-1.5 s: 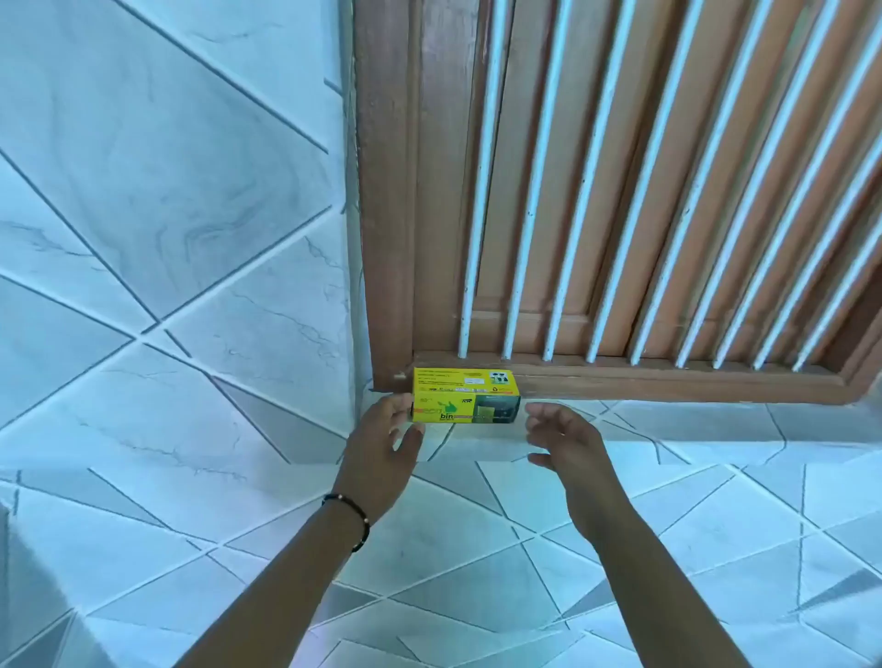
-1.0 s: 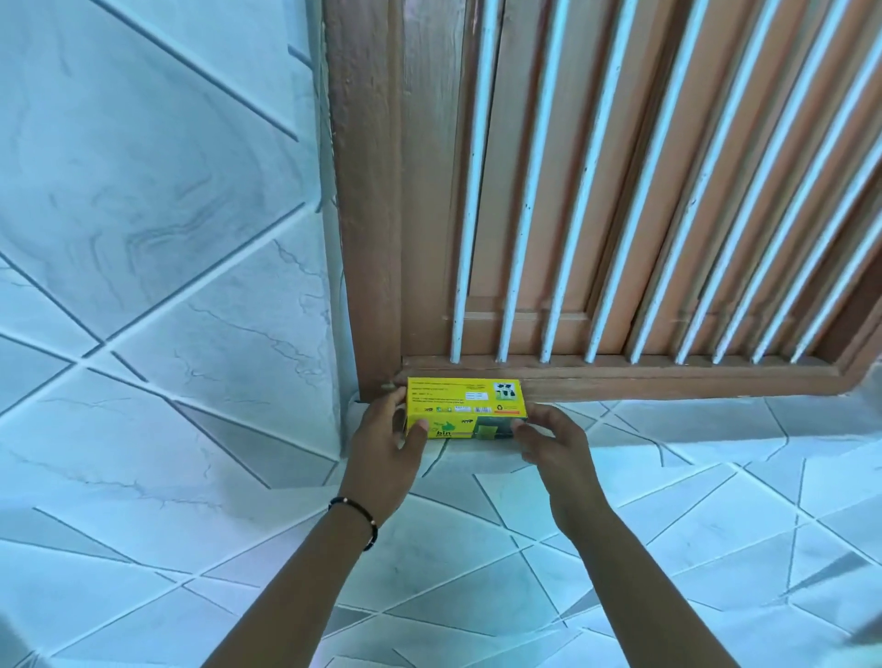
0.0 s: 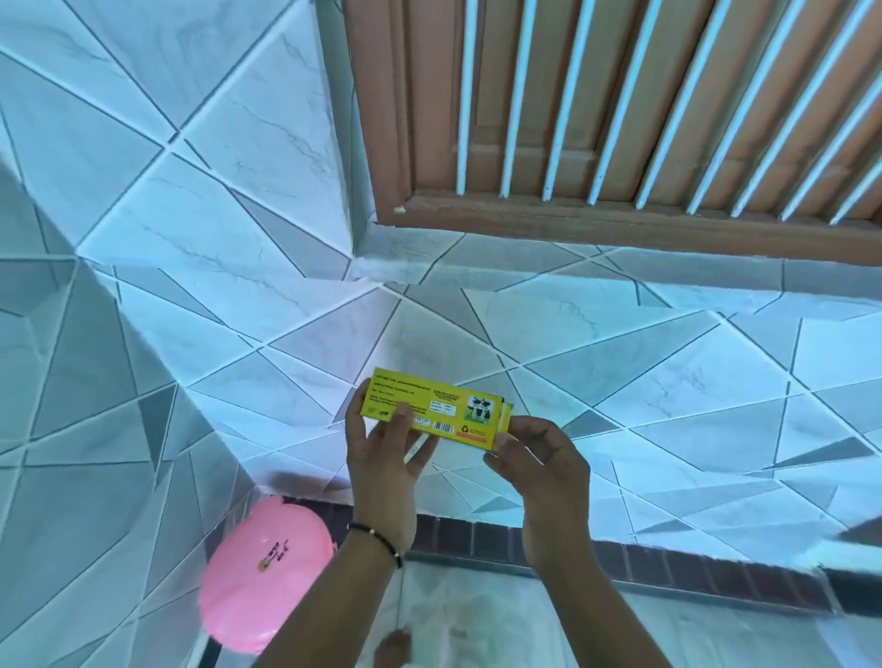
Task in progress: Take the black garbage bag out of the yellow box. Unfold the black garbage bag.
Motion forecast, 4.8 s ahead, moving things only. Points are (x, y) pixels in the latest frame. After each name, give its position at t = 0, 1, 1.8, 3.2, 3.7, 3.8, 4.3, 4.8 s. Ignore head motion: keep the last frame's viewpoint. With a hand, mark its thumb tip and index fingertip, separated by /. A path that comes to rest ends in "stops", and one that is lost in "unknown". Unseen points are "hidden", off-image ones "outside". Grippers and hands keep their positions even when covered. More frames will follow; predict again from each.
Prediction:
yellow cardboard box: (434, 409) (369, 399) (414, 358) (451, 230) stops
roll of black garbage bags: hidden hidden (486, 420) (533, 380) (492, 410) (480, 428) (456, 480) (482, 477)
left hand: (409, 406)/(383, 376) (345, 391)/(330, 370) (393, 344)/(371, 299) (494, 295)/(473, 253) (467, 423)/(473, 423) (466, 429)/(468, 430) (439, 447)/(445, 457) (413, 439)/(419, 450)
right hand: (496, 438)/(499, 426) (438, 442)/(426, 442) (453, 424)/(462, 398) (547, 398)/(551, 389) (491, 418)/(484, 420) (484, 426)/(479, 433) (444, 456)/(440, 454) (471, 470)/(453, 449)

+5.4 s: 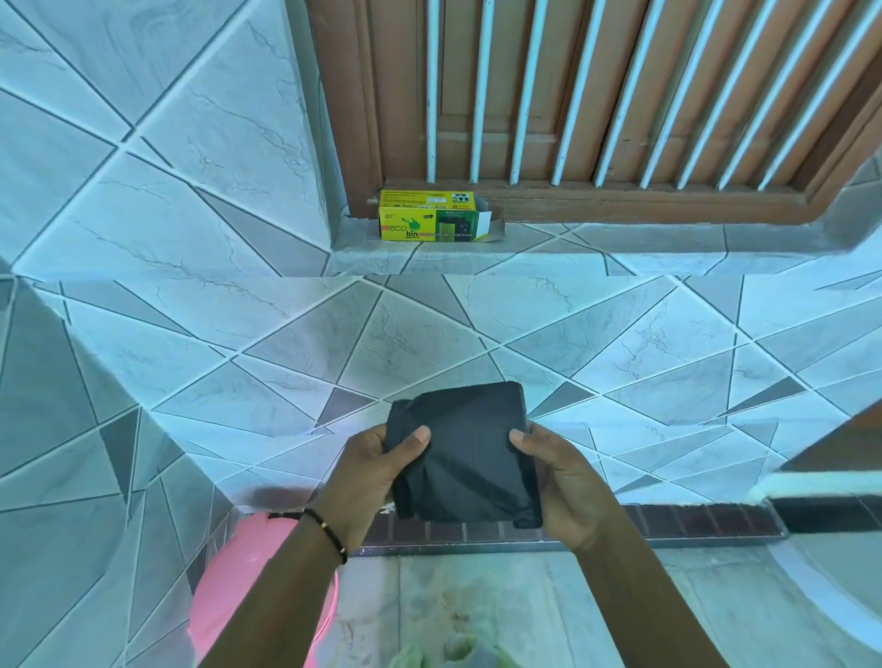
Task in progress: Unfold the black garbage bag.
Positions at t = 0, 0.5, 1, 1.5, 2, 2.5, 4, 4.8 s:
roll of black garbage bags: (507, 456) (531, 466) (485, 452) (465, 455) (472, 453) (538, 456) (536, 474) (509, 483)
single black garbage bag: (441, 456) (438, 458) (418, 477) (495, 486) (469, 522) (426, 481) (438, 497) (415, 535)
left hand: (430, 433)/(437, 430) (419, 440)/(415, 427) (456, 441)/(459, 454) (435, 421)/(444, 432) (447, 424)/(454, 419) (421, 424)/(424, 418) (461, 414)/(441, 428) (477, 426)/(471, 438)
right hand: (501, 436)/(481, 424) (505, 448)/(484, 433) (513, 404)/(463, 414) (474, 417)/(466, 424) (453, 440)/(450, 423) (523, 453)/(482, 423) (518, 441)/(481, 436) (475, 439)/(454, 435)

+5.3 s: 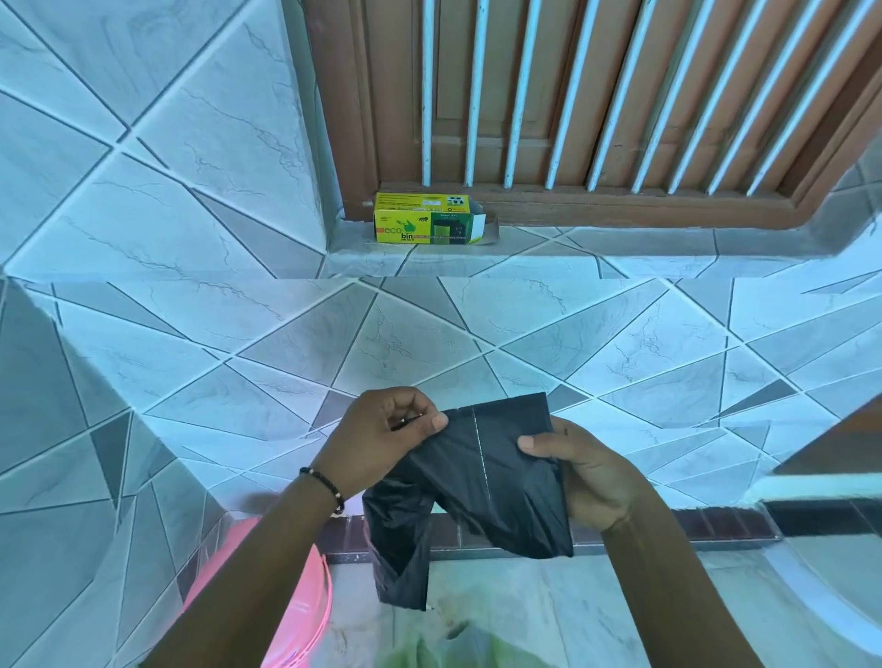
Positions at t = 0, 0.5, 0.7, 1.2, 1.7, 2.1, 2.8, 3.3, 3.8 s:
yellow cardboard box: (426, 219) (426, 219) (426, 219) (426, 219) (426, 219) (426, 219) (426, 219) (446, 216) (446, 251)
roll of black garbage bags: (537, 475) (527, 472) (517, 477) (518, 477) (666, 416) (529, 387) (488, 311) (529, 268) (583, 269)
single black garbage bag: (413, 499) (433, 514) (427, 519) (433, 534) (347, 503) (399, 512) (414, 403) (394, 338) (410, 340)
left hand: (447, 417)/(437, 429) (458, 428)/(451, 446) (454, 426)/(447, 445) (463, 419)/(462, 446) (343, 381)/(345, 395) (472, 410)/(469, 410) (447, 307)/(443, 307) (436, 214)/(433, 187) (449, 279)/(438, 236)
right hand: (519, 455)/(485, 429) (505, 409)/(490, 420) (504, 409)/(483, 419) (491, 395)/(502, 436) (714, 353)/(685, 369) (557, 355)/(546, 346) (512, 321)/(508, 307) (555, 283)/(563, 270) (610, 284)/(620, 268)

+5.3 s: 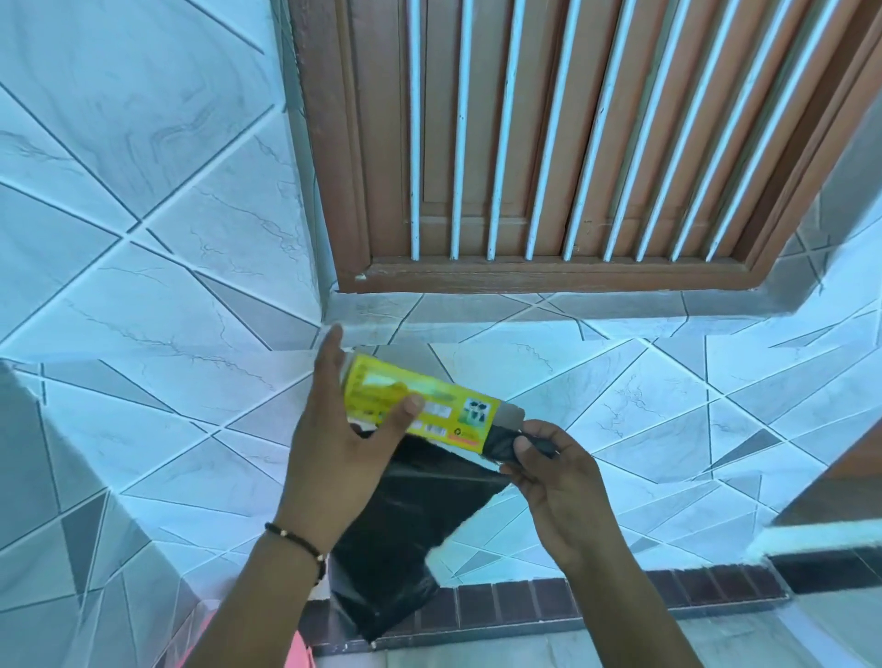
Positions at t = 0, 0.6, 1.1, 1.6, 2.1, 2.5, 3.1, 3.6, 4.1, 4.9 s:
yellow cardboard box: (420, 404) (431, 429) (421, 425) (427, 430) (427, 431) (440, 433) (455, 432) (441, 391) (432, 291) (432, 289)
single black garbage bag: (400, 523) (417, 541) (420, 542) (422, 547) (426, 554) (430, 554) (431, 544) (416, 496) (406, 420) (413, 433)
left hand: (422, 398)/(351, 320) (394, 427)/(394, 419) (376, 425)/(390, 419) (392, 432)/(399, 423) (381, 437)/(401, 431) (400, 437)/(410, 429) (416, 429)/(416, 420) (415, 393)/(384, 371) (402, 306)/(395, 288) (385, 326)/(366, 300)
right hand: (514, 441)/(521, 429) (494, 425)/(481, 423) (515, 435)/(487, 406) (518, 423)/(537, 400) (519, 414)/(492, 418) (526, 411)/(524, 387) (522, 414)/(515, 392) (480, 418)/(487, 354) (459, 309)/(469, 284) (459, 314)/(474, 293)

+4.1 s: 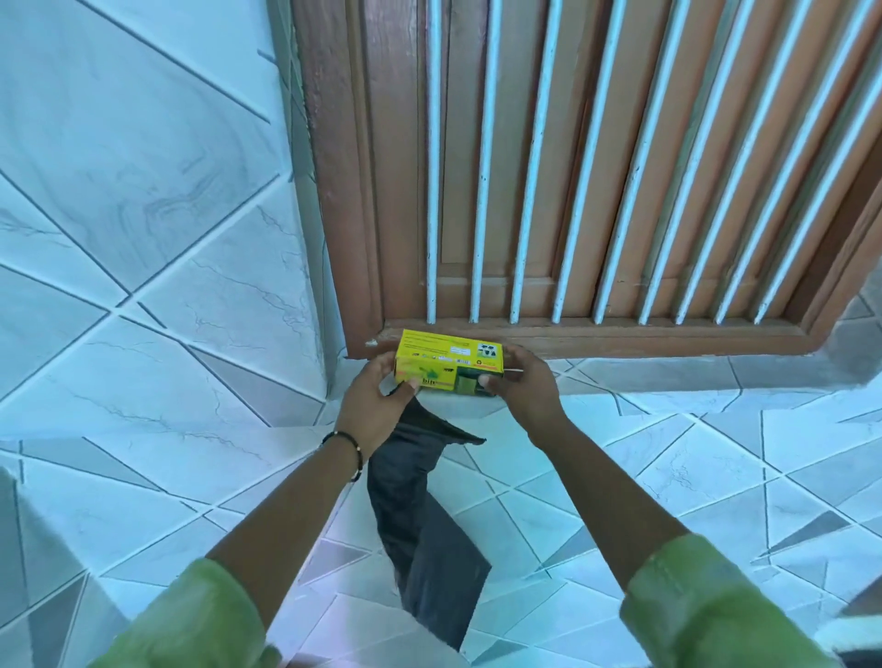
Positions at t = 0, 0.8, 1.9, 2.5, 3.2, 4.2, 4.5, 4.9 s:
single black garbage bag: (419, 516) (427, 534) outside outside outside outside outside outside
left hand: (416, 381)/(408, 358) (397, 404)/(376, 372) (474, 597)/(473, 586) outside outside outside outside outside
right hand: (481, 383)/(491, 353) (480, 389)/(497, 363) outside outside outside outside outside outside

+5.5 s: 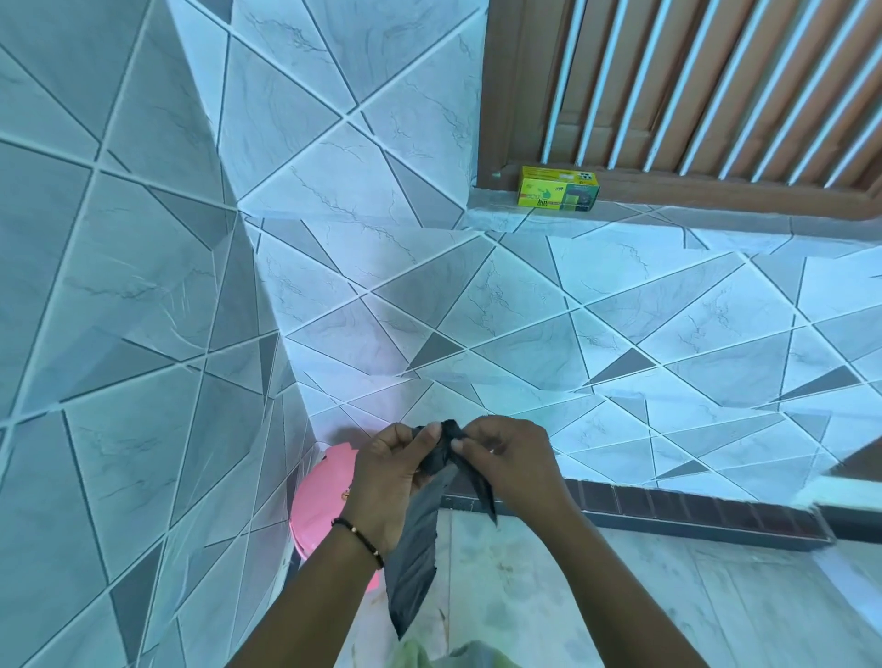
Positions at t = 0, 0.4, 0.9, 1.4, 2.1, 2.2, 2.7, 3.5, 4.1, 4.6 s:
single black garbage bag: (425, 510) (429, 447) (496, 438) (474, 494) (472, 525) (481, 530) (481, 507) (439, 513) (439, 499) (439, 463)
left hand: (438, 425)/(424, 448) (386, 418)/(384, 428) (495, 459)/(478, 473) (473, 420)/(476, 425) (466, 431)/(468, 424) (481, 436)/(478, 438) (452, 435)/(443, 430) (446, 437)/(441, 447) (452, 444)/(429, 460) (354, 432)/(374, 431)
right hand: (455, 442)/(459, 452) (564, 394)/(561, 406) (504, 405)/(506, 404) (490, 438)/(497, 440) (486, 444)/(480, 444) (484, 442)/(478, 447) (470, 454)/(471, 457) (459, 437)/(460, 448) (463, 437)/(465, 448) (525, 440)/(511, 432)

